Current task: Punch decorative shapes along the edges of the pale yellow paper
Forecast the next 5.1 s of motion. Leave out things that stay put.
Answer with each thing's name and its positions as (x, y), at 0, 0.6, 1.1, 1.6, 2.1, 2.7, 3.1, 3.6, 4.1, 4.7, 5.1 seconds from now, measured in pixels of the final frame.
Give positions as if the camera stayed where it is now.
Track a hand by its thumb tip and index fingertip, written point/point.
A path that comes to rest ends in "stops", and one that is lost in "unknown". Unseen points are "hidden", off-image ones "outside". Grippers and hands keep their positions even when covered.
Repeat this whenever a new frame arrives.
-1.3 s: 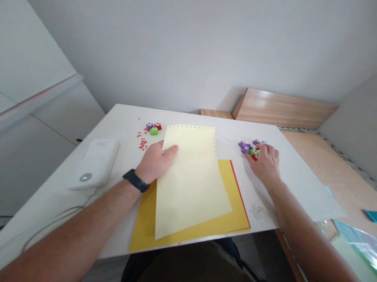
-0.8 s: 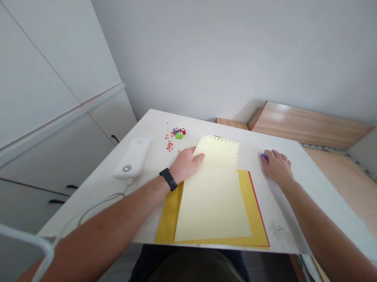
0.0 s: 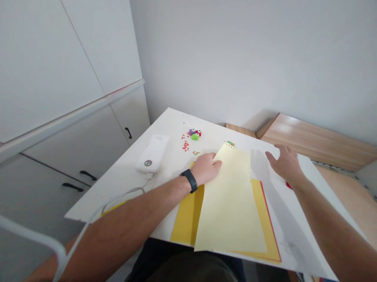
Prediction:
pale yellow paper sheet: (231, 198) (230, 201) (229, 202) (231, 195) (228, 186) (229, 183) stops
green craft punch: (195, 136) (195, 137) (198, 131) (261, 153) (261, 168) (262, 169) (262, 170) (260, 172) stops
bunch of purple, green and red craft punches: (285, 171) (292, 173) stops
left hand: (222, 162)/(223, 162) (219, 162)/(215, 164) (219, 162)/(218, 164) (222, 162)/(223, 161) (222, 155)/(219, 151) stops
right hand: (268, 152)/(274, 146) (197, 139)/(196, 135) (201, 132)/(200, 128) (261, 155)/(261, 149) (263, 171)/(261, 166) (263, 172)/(260, 165) (263, 172)/(259, 167) (262, 172)/(256, 169) (263, 172)/(257, 168) (261, 174)/(255, 170) (260, 177)/(255, 170)

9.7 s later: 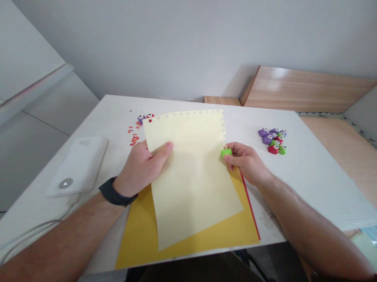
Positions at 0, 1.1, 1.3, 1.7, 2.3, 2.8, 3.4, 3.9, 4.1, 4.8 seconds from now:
pale yellow paper sheet: (190, 174) (190, 173) (190, 173) (189, 172) (187, 168) stops
green craft punch: (226, 153) (227, 151) (230, 148) (232, 145) (230, 147) (229, 149) (230, 146) (232, 144) (234, 140) (230, 145)
left hand: (175, 146)/(174, 141) (174, 145)/(174, 136) (173, 145)/(173, 136) (172, 144)/(172, 137) (169, 142)/(169, 135) stops
right hand: (222, 157)/(224, 152) (223, 156)/(224, 150) (228, 152)/(227, 146) (230, 148)/(229, 144) (229, 151)/(226, 145) (228, 153)/(225, 146) (229, 150)/(227, 142) (228, 149)/(228, 137) (230, 145)/(234, 133) (228, 150)/(229, 141)

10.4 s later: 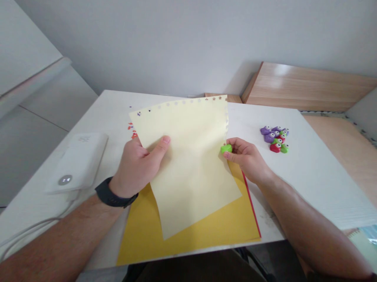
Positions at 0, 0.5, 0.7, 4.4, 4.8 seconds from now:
pale yellow paper sheet: (188, 163) (189, 163) (189, 163) (177, 172) (196, 201)

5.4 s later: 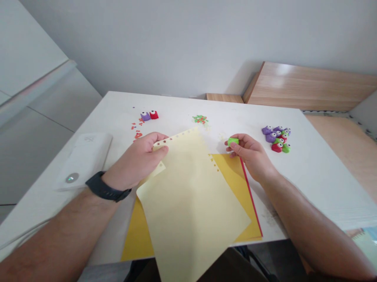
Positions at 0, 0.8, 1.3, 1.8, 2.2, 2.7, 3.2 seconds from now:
left hand: (173, 149)/(174, 141) (165, 143)/(167, 139) (167, 144)/(169, 140) stops

